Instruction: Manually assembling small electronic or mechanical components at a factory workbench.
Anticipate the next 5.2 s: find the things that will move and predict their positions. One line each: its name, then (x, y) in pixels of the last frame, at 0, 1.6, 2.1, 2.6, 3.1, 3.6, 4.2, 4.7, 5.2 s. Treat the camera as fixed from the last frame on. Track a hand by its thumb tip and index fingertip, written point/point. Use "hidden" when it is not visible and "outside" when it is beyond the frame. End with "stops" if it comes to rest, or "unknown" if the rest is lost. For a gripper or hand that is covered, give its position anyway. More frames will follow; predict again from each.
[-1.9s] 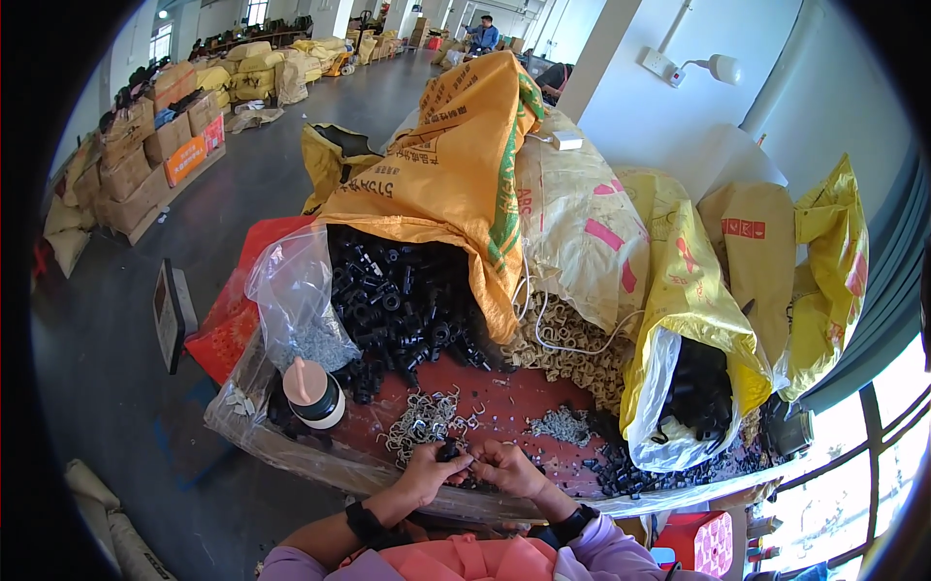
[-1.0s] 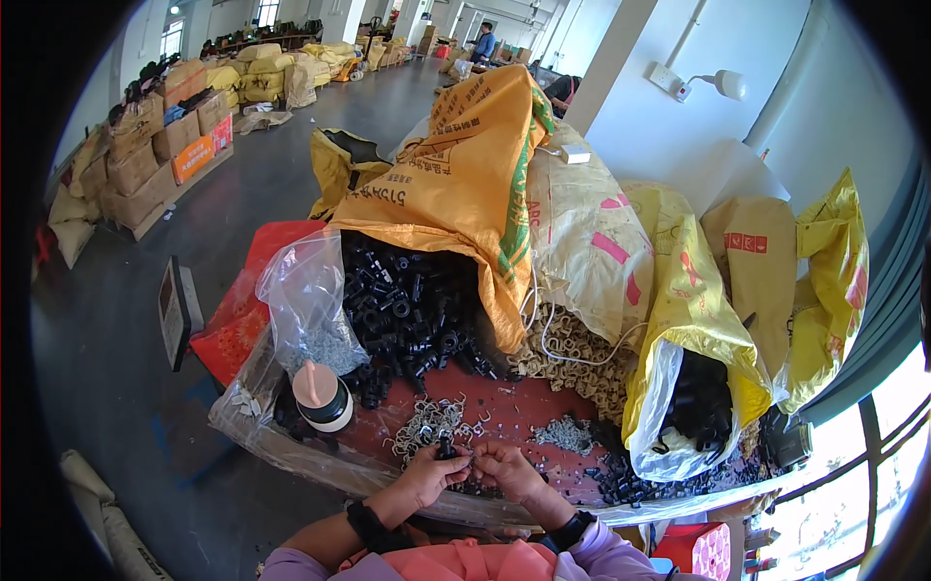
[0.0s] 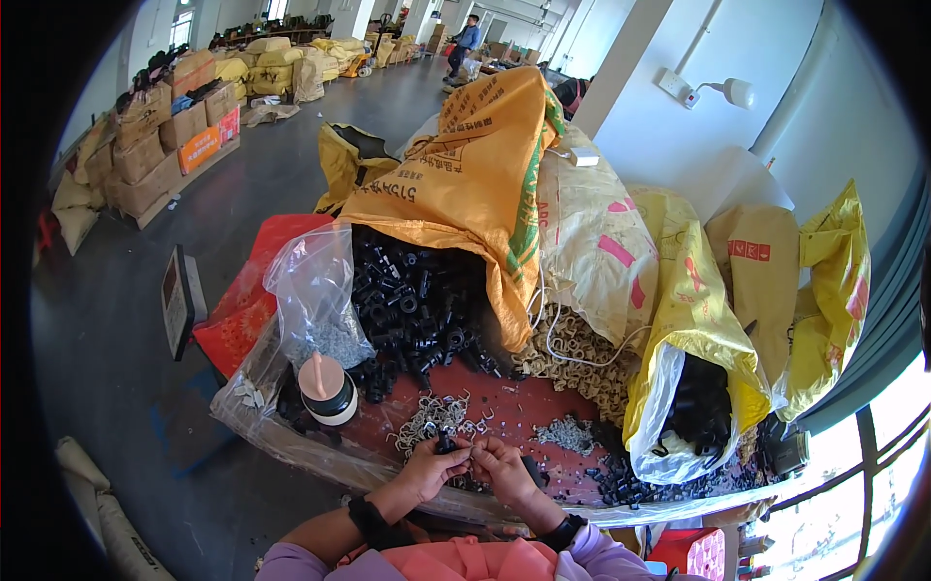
black plastic socket core: (447, 444) (461, 462) (457, 464) (468, 454) (476, 473) (476, 471) (469, 464) stops
left hand: (463, 451)/(464, 446) (482, 464)/(481, 462) (478, 466)/(475, 466) (459, 453)/(473, 448) (464, 469)/(479, 467) (464, 478)/(477, 472) (457, 469)/(471, 468) (445, 464)/(461, 467) unknown
right hand: (477, 448)/(475, 455) (497, 461)/(490, 470) (492, 463)/(488, 473) (490, 464)/(493, 462) (484, 483)/(484, 477) (479, 488)/(479, 484) (472, 479)/(470, 473) (479, 490)/(475, 473) (475, 504)/(465, 479)

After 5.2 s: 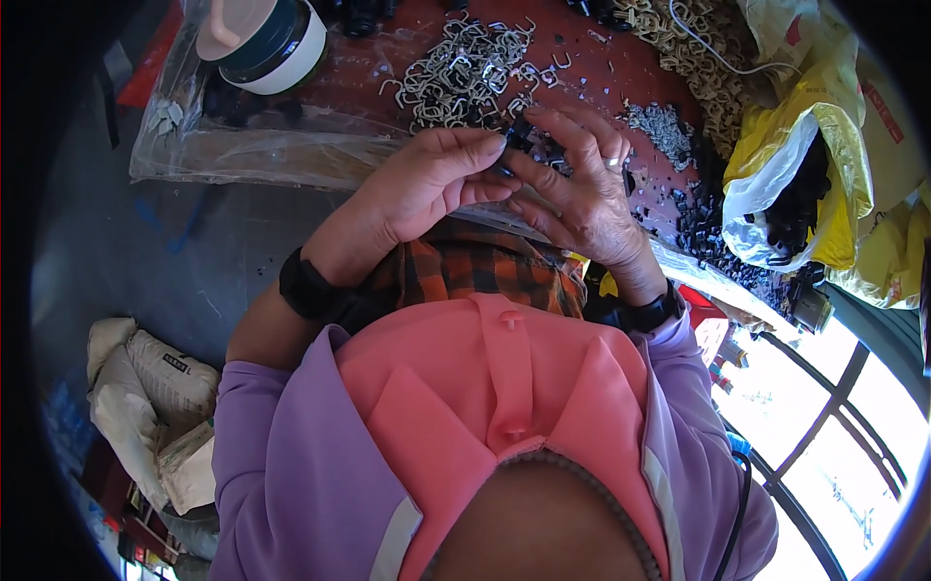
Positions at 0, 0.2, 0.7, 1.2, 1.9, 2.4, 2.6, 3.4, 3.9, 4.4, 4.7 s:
black plastic socket core: (516, 142) (515, 138) (508, 135) (459, 131) (494, 130) (506, 132) (509, 136) (504, 136) (516, 146) (531, 161) (531, 160)
bent metal clip: hidden hidden hidden hidden (511, 110) (526, 125) (527, 131) (526, 156) (546, 163) (540, 183) hidden
right hand: (526, 207)/(517, 163) (523, 206)/(516, 158) (536, 176)/(532, 133) (495, 82)/(488, 71) (527, 110)/(515, 117) (536, 131)/(524, 148) (536, 136)/(526, 159) (540, 161)/(545, 152) (566, 170)/(558, 169) (554, 191)/(566, 187) (548, 191)/(562, 186)

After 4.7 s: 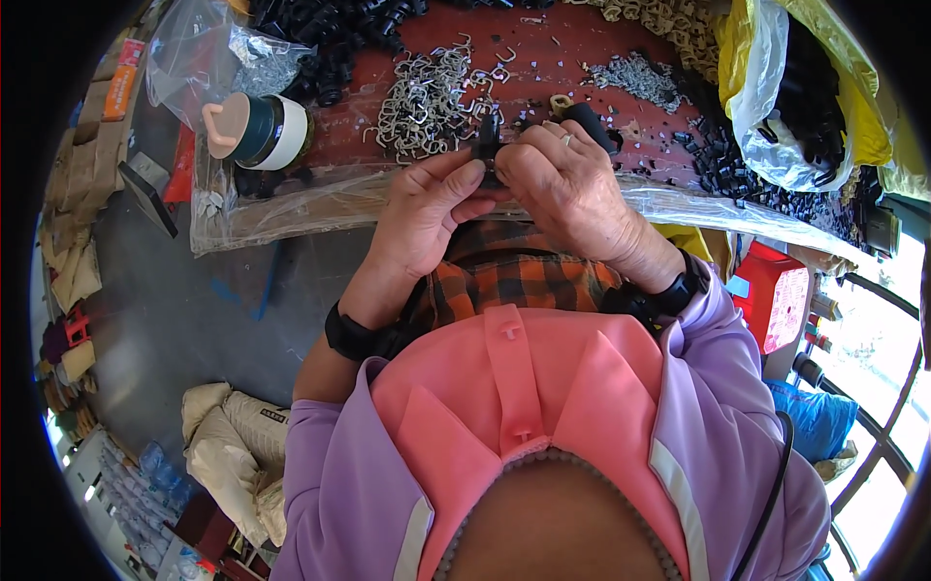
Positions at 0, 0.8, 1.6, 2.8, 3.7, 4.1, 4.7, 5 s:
black plastic socket core: (487, 151) (476, 159) (482, 150) (488, 140) (456, 130) (471, 140) (487, 139) (491, 147)
left hand: (466, 167)/(483, 150) (468, 187)/(473, 148) (474, 173)/(475, 142) (463, 159)/(474, 142) (477, 142)/(480, 128) (459, 128)/(491, 122) (459, 136)/(493, 131) (461, 140)/(494, 137)
right hand: (511, 171)/(514, 161) (492, 189)/(512, 154) (499, 184)/(503, 148) (495, 184)/(492, 152) (541, 122)/(520, 118) (540, 135)/(514, 129) (496, 189)/(497, 149) (493, 198)/(494, 152)

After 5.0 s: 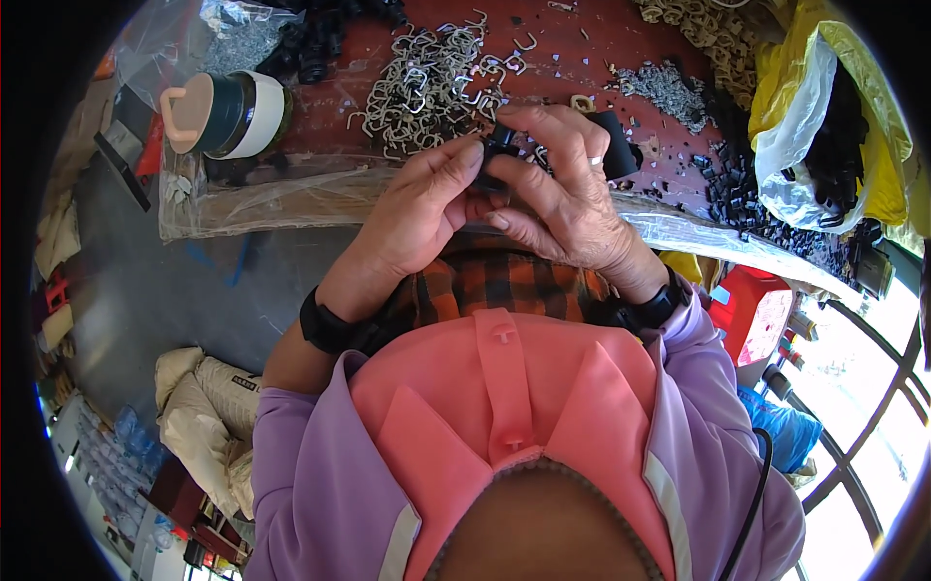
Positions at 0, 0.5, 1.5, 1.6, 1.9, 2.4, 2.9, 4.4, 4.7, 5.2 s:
black plastic socket core: (498, 155) (481, 151) (432, 151) (435, 148) (434, 141) (416, 108) (410, 115) (439, 116) (441, 112) (423, 103)
left hand: (463, 144)/(502, 142) (449, 147)/(485, 138) (405, 162)/(429, 154) (410, 160)/(431, 151) (415, 153)/(435, 141) (398, 123)/(418, 114) (386, 132)/(409, 122) (407, 130)/(434, 112) (419, 132)/(433, 110) (406, 125)/(413, 103)
right hand: (494, 216)/(501, 163) (510, 194)/(503, 152) (516, 120)/(515, 106) (510, 115)/(509, 102) (507, 116)/(510, 107) (510, 132)/(506, 115) (482, 132)/(482, 116) (479, 125)/(480, 152) (472, 130)/(475, 150) (477, 126)/(474, 131)

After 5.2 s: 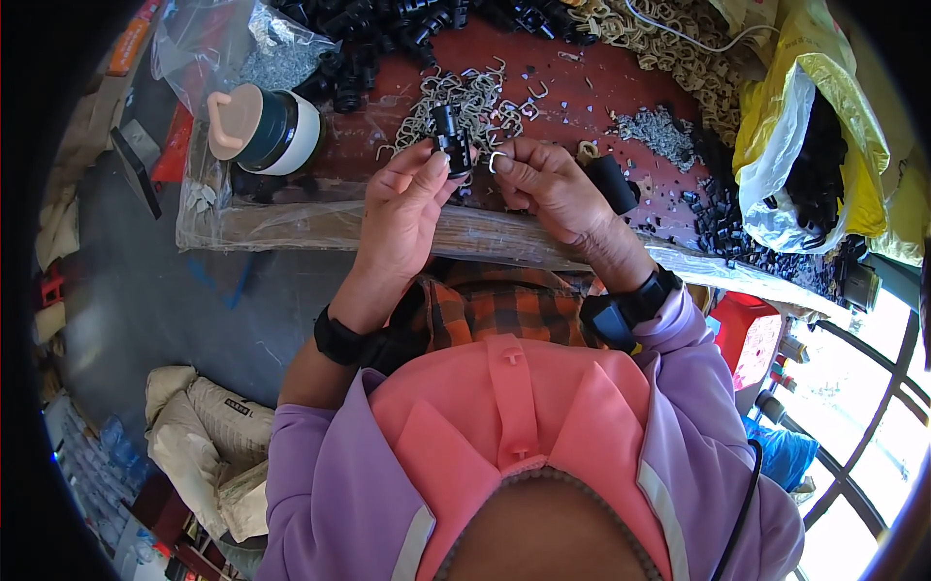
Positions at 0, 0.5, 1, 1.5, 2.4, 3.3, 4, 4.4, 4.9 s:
black plastic socket core: (452, 142) (464, 156) (460, 159) (464, 168) (499, 184) (498, 186) (499, 191) (495, 180) (468, 163)
bent metal clip: (495, 161) (491, 175) (503, 169) (511, 180) (504, 211) hidden hidden hidden hidden
left hand: (437, 162)/(443, 142) (441, 174)/(457, 157) (437, 172)/(464, 156) (444, 179)/(471, 163) (468, 192)/(492, 178) (486, 211)/(500, 174) (487, 218)/(498, 174) (482, 204)/(491, 169) (457, 178)/(468, 158)
right hand: (496, 167)/(492, 171) (505, 169)/(505, 155) (526, 164)/(517, 178) (526, 171)/(519, 177) (520, 195)/(531, 193) (512, 217)/(536, 197) (506, 225)/(517, 184) (513, 225)/(516, 181) (649, 79)/(655, 67)

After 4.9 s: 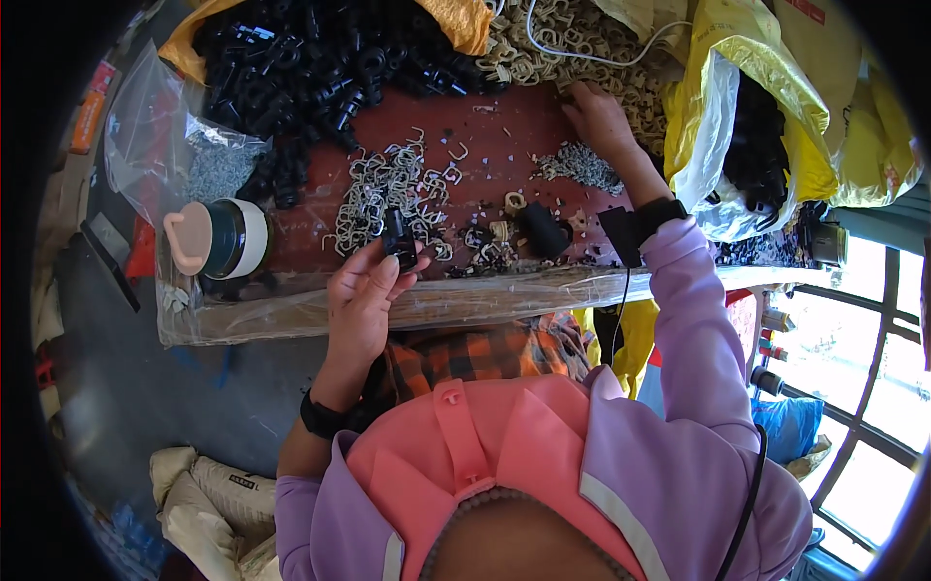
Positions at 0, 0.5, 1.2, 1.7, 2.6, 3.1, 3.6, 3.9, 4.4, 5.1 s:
black plastic socket core: (399, 240) (430, 238) (434, 258) (444, 258) (479, 249) (466, 267) (477, 252) (485, 263) (472, 291) (479, 295)
black cylindrical sleeve: (543, 228) hidden hidden hidden (541, 228) (534, 234) (542, 227) (533, 286) (535, 282) (526, 295)
beige plastic insert: hidden (444, 258) (438, 269) (444, 262) (479, 261) (453, 262) (467, 253) (468, 265) (460, 284) (474, 286)
left hand: (390, 257)/(399, 233) (413, 259)/(422, 237) (410, 272)/(424, 255) (419, 266)/(437, 257) (464, 267)/(472, 247) (450, 276)/(459, 259) (467, 261)/(473, 251) (469, 271)/(477, 253) (457, 294)/(466, 273) (475, 296)/(479, 277)
right hand: (566, 106)/(569, 92) (459, 245)/(456, 240) (448, 263)/(451, 259) (452, 252)/(452, 229) (571, 243)/(563, 220) (476, 283)/(473, 245) (549, 238)/(559, 204) (542, 293)/(535, 246) (538, 304)/(528, 258) (524, 316)/(519, 268)

